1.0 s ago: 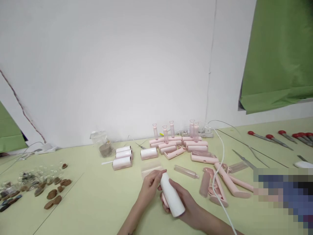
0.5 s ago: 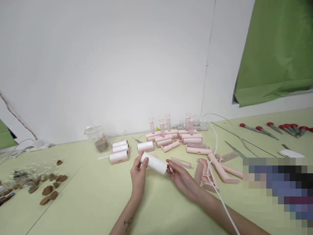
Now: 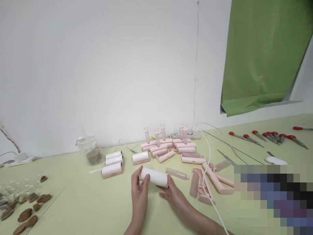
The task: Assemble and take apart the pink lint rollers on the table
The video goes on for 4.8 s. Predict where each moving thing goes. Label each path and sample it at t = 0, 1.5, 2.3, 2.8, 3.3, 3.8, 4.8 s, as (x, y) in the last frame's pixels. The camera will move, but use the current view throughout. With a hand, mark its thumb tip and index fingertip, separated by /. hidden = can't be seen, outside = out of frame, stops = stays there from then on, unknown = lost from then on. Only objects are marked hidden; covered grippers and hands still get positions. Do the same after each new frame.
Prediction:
white lint roll: (154, 177) (143, 186) (154, 194) (153, 193) (161, 201) (150, 194) (157, 214)
pink roller frame: (166, 156) (161, 156) (170, 197) (173, 199) (172, 205) (156, 205) (163, 222)
pink roll end cap: (168, 181) (146, 197) (157, 213) (156, 211) hidden hidden hidden
left hand: (146, 175)/(142, 167) (138, 169)/(142, 173) (155, 177)/(155, 173) (150, 176)/(153, 178) (158, 181)/(162, 178) (162, 208)/(156, 179) outside/(164, 210)
right hand: (170, 174)/(159, 173) (163, 160)/(164, 159) (164, 173)/(163, 179) (170, 173)/(169, 183) (171, 175)/(167, 185) (166, 190)/(159, 185) (171, 219)/(166, 219)

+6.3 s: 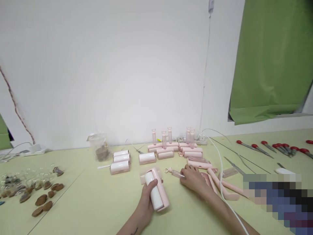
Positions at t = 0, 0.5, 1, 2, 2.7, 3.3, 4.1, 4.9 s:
white lint roll: (154, 192) (156, 192) (156, 192) (156, 195) (167, 181) (174, 187) (170, 194) (169, 202)
pink roller frame: (161, 188) (163, 186) (162, 187) (162, 191) (173, 175) (173, 179) (167, 185) (168, 192)
translucent pink handle tube: (178, 174) (172, 166) (170, 171) (172, 177) (181, 161) (176, 166) (169, 173) (166, 178)
translucent roller cover: (144, 178) (144, 178) (144, 178) (144, 178) (148, 176) (172, 197) (171, 201) (169, 206)
left hand: (156, 178)/(158, 178) (157, 178)/(156, 177) (156, 178)/(156, 178) (157, 182)/(156, 181) (151, 178)/(145, 163) (163, 207)/(161, 186) (163, 207)/(160, 186) (159, 206)/(154, 175)
right hand: (185, 177)/(181, 177) (173, 162)/(173, 162) (171, 170)/(175, 170) (174, 175)/(172, 175) (180, 158)/(179, 159) (177, 164)/(172, 159) (167, 174)/(163, 168) (166, 168)/(168, 169)

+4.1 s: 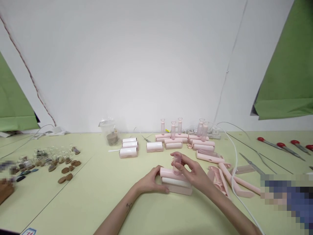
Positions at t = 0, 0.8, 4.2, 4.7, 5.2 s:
white lint roll: (176, 182) (174, 189) (179, 152) (181, 150) (181, 150)
pink roller frame: (174, 174) (174, 180) (178, 148) (180, 145) (180, 145)
translucent pink handle tube: (177, 163) (172, 167) (181, 138) (180, 135) (180, 135)
translucent roller cover: (177, 189) (174, 192) (179, 154) stops
white lint roll: (128, 151) (128, 151) (125, 152) (135, 154) (177, 176)
translucent roller cover: (129, 155) (129, 155) (126, 156) (136, 159) (177, 179)
pink ring handle plug: hidden (178, 158) (182, 132) (181, 126) (181, 126)
left hand: (168, 193)/(166, 174) (164, 191)/(161, 163) (127, 155)/(119, 148) (133, 157)/(127, 153) (174, 157)/(170, 165)
right hand: (175, 164)/(170, 158) (173, 158)/(175, 159) (179, 135)/(182, 132) (172, 174)/(172, 167) (180, 163)/(166, 170)

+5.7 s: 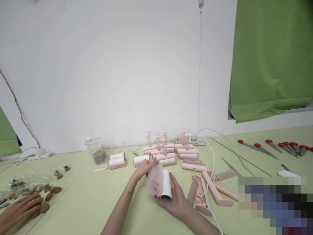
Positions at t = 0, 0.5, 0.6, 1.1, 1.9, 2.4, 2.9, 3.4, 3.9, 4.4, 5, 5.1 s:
white lint roll: (166, 184) (165, 187) (165, 188) (164, 191) (162, 204) (159, 199) (157, 184) (161, 188) (157, 188) (153, 185) (150, 191) (150, 191)
translucent roller cover: (155, 180) (146, 172) stops
pink roller frame: (202, 195) (202, 195) (202, 195) (202, 195) (202, 195) (202, 195) (202, 195) (202, 195) (202, 195) (204, 196) (182, 171) (183, 169)
pink roll end cap: hidden (158, 183) (158, 183) (145, 181) (154, 180) (153, 179) (146, 176) (149, 183) (148, 188) (151, 186) (151, 201) (150, 202)
pink roll end cap: hidden (159, 193) (158, 193) (158, 198) (156, 213) (154, 208) (168, 195) (173, 193) hidden hidden hidden hidden
left hand: (157, 161)/(154, 169) (139, 177)/(134, 169) (141, 178)/(136, 167) (146, 175)/(147, 172) (151, 177)/(149, 185) (154, 184)/(153, 177) (148, 180)/(148, 171) (154, 190)/(152, 176) (146, 178)/(160, 178) (147, 179)/(161, 181) (147, 176)/(152, 180) (148, 177)/(150, 177)
right hand: (169, 173)/(159, 177) (168, 175)/(158, 176) (167, 175)/(158, 176) (164, 176)/(153, 177) (159, 183)/(147, 193) (161, 179)/(152, 191) (166, 179)/(163, 178) (169, 176)/(164, 174) (164, 176)/(161, 175) (205, 191)/(207, 197) (183, 174)/(185, 173) (184, 172)/(186, 167)

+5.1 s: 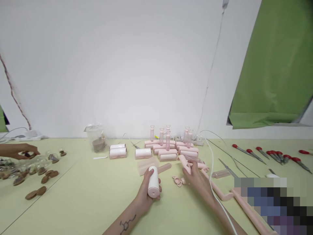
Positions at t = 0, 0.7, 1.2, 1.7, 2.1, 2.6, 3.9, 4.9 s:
white lint roll: (154, 181) (158, 185) (155, 186) (159, 192) (158, 196) (157, 186) (159, 196) (163, 198)
translucent roller cover: (147, 166) (147, 166) (147, 166) (147, 166) (147, 166) (147, 166) (166, 205) (162, 203)
pink roller frame: (185, 164) (165, 179) (163, 187) (156, 206) (154, 211) (164, 185) (159, 186) (163, 190)
pink roll end cap: (154, 192) (163, 201) hidden hidden hidden hidden hidden hidden
left hand: (153, 168)/(153, 169) (156, 173)/(152, 167) (160, 171)/(154, 166) (164, 215)/(162, 190) (166, 217)/(162, 196) (164, 197)/(164, 184) (155, 210)/(154, 186) (155, 207)/(153, 185)
right hand: (186, 167)/(188, 163) (165, 176)/(165, 178) (162, 180)/(161, 166) (168, 199)/(168, 199) (169, 201)/(166, 203) (166, 189)/(164, 181) (157, 191)/(153, 179) (165, 164)/(166, 164)

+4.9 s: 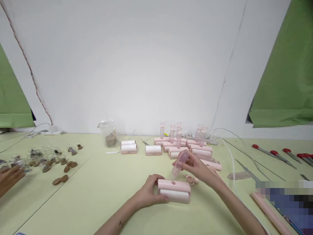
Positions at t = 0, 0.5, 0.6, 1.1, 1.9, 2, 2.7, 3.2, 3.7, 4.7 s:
white lint roll: (175, 195) (175, 194) (174, 194) (174, 195) (178, 196) (178, 196) (176, 195) (175, 195) (179, 201) (179, 197)
translucent roller cover: (175, 199) (176, 199) (176, 198) (176, 199) (177, 200) (177, 200) (175, 200) (175, 200) (179, 205) (178, 201)
pink roller frame: (174, 186) (173, 186) (172, 186) (173, 187) (177, 187) (177, 187) (178, 189) (177, 188) (180, 192) (181, 191)
translucent pink handle tube: (179, 164) (173, 171) (172, 170) (176, 171) (175, 174) (175, 174) (173, 169) (174, 167) (175, 174) (174, 177)
pink ring handle plug: (195, 180) hidden hidden hidden (189, 176) (187, 174) (176, 158) (176, 157) (177, 158) (174, 160)
left hand: (167, 202)/(164, 181) (166, 199)/(164, 180) (166, 199)/(165, 181) (165, 199)/(165, 181) (170, 176)/(161, 150) (180, 176)/(170, 150) (185, 169)/(179, 174) (182, 174)/(181, 168) (182, 168)/(179, 171) (170, 160)/(175, 175)
right hand: (177, 161)/(178, 161) (172, 176)/(175, 174) (173, 177)/(174, 174) (175, 177)/(176, 171) (186, 175)/(192, 178) (186, 174)/(192, 178) (179, 160)/(173, 160) (171, 158)/(174, 162) (167, 159)/(169, 161) (165, 163)/(160, 166)

